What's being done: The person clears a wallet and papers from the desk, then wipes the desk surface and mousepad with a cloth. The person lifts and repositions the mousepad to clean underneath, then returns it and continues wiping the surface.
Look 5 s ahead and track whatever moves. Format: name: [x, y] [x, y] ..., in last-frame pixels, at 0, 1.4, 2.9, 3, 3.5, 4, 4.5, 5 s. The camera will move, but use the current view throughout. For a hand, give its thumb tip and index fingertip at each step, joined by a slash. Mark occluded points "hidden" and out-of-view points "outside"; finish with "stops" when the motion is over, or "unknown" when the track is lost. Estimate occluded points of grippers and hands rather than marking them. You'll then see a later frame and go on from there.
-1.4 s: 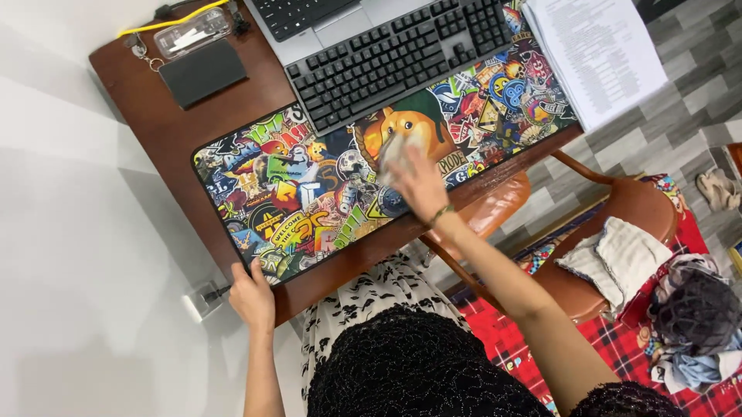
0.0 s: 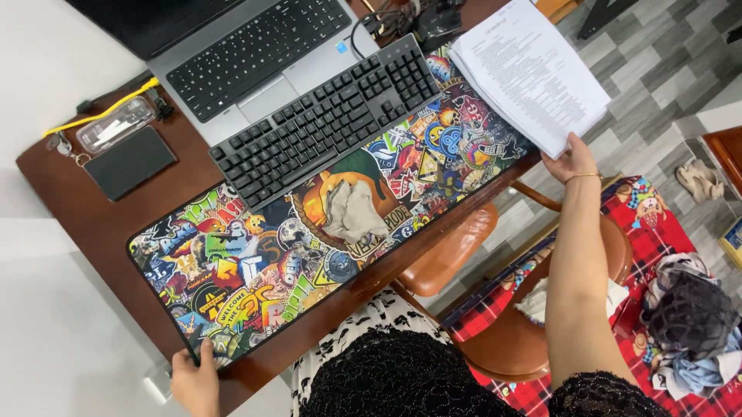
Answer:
stack of printed papers: [530, 74] [534, 45] [328, 42] [329, 42] [331, 48] stops
left hand: [203, 339]/[192, 354] [217, 349]/[213, 353] [219, 347]/[215, 346] [215, 345]/[214, 346] [199, 342]/[204, 364] [201, 345]/[205, 364] [195, 348]/[201, 362] [234, 219]/[222, 211]
right hand: [563, 130]/[560, 127] [554, 97]/[557, 103] [422, 37]/[407, 46] [447, 36]/[439, 49] [516, 86]/[523, 101] [520, 81]/[529, 97] [523, 84]/[534, 93] [435, 83]/[437, 78]

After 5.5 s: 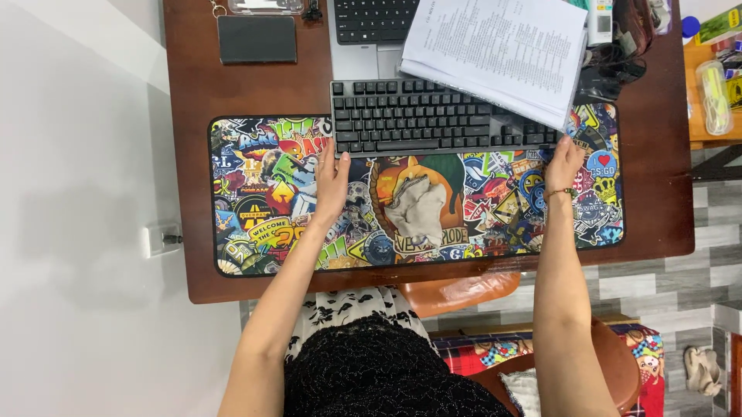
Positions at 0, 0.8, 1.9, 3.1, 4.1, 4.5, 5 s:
stack of printed papers: [496, 56] [496, 56] [498, 44] [635, 172] [631, 183] stops
crumpled grey cloth: [416, 210] [422, 205] [425, 207] [425, 207] [417, 204] [328, 207] [270, 142]
left hand: [347, 154]/[332, 138] [391, 242]/[390, 210] [389, 249]/[394, 220] [386, 249]/[391, 222] [317, 246]/[319, 219] [261, 235]/[246, 208] [258, 236]/[242, 211]
right hand: [563, 138]/[559, 134] [431, 214]/[444, 187] [555, 93]/[551, 91] [624, 238]/[615, 241] [413, 229]/[422, 205] [305, 225]/[313, 200] [246, 171]/[246, 145]

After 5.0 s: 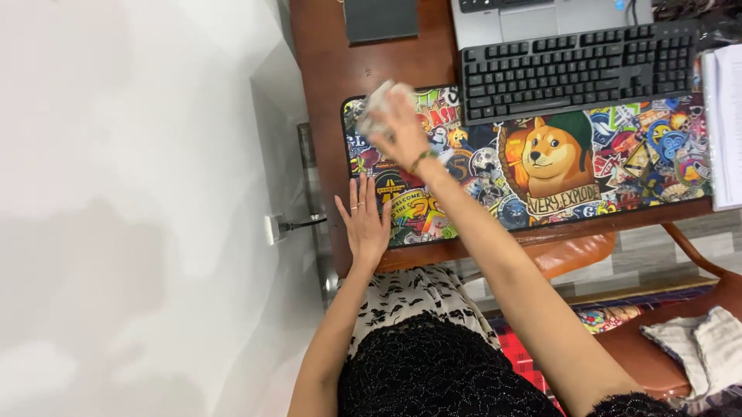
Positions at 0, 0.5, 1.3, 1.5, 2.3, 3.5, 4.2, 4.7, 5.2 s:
crumpled grey cloth: [384, 110] [425, 73] [363, 85] [359, 102] [509, 177] [605, 143] [676, 159] [578, 201] [443, 201]
left hand: [389, 200]/[372, 176] [390, 201]/[371, 178] [377, 198]/[368, 182] [353, 203]/[347, 188] [462, 214]/[465, 193] [530, 168]/[530, 142] [533, 167]/[532, 138] [515, 159]/[518, 147] [410, 171]/[415, 156]
right hand: [368, 138]/[370, 112] [402, 77]/[411, 61] [349, 104]/[344, 94] [343, 134]/[333, 119] [482, 198]/[490, 178] [580, 135]/[594, 115] [644, 155]/[667, 134] [551, 193]/[572, 171] [416, 211]/[422, 182]

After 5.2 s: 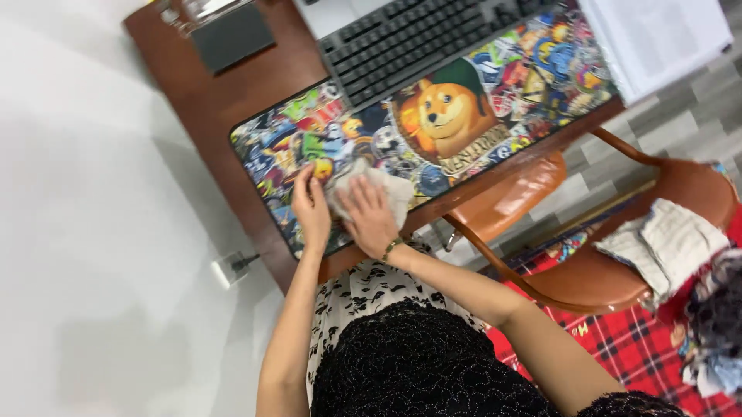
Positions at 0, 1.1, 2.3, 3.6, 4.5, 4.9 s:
crumpled grey cloth: [371, 195] [268, 197] [358, 218] [420, 173] [442, 135] [569, 149]
folded white cloth: [663, 246] [663, 246] [663, 246] [508, 90] [404, 118] [417, 122]
left hand: [318, 180]/[317, 165] [248, 261]/[241, 251] [333, 220]/[326, 210] [408, 167]/[384, 167] [431, 119]/[408, 129] [495, 138]/[492, 119]
right hand: [345, 214]/[338, 185] [271, 222]/[241, 218] [367, 184]/[368, 182] [498, 85]/[513, 56] [467, 109]/[431, 125] [583, 148]/[589, 135]

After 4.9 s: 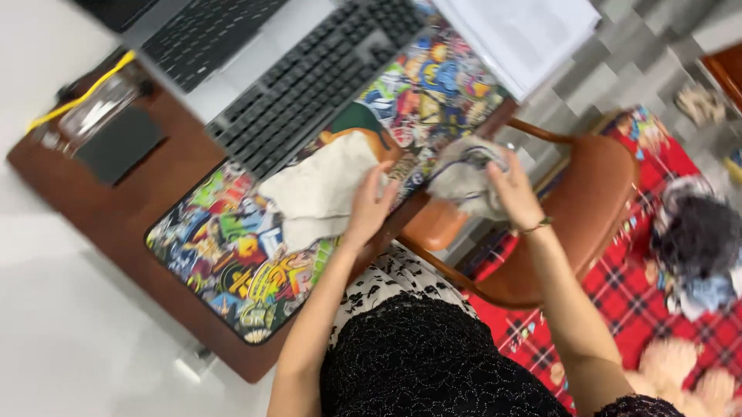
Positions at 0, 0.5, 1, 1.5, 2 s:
crumpled grey cloth: [468, 177] [609, 211] [602, 198] stops
folded white cloth: [320, 189] [321, 185] [324, 185] [320, 183] [390, 116]
left hand: [398, 184]/[392, 164] [389, 182]/[385, 154] [383, 181]/[370, 150] [336, 188]/[324, 165] [405, 123]/[394, 97]
right hand: [486, 166]/[491, 149] [645, 209]/[653, 208] [604, 191]/[646, 177] [333, 196]/[322, 171] [402, 120]/[394, 96]

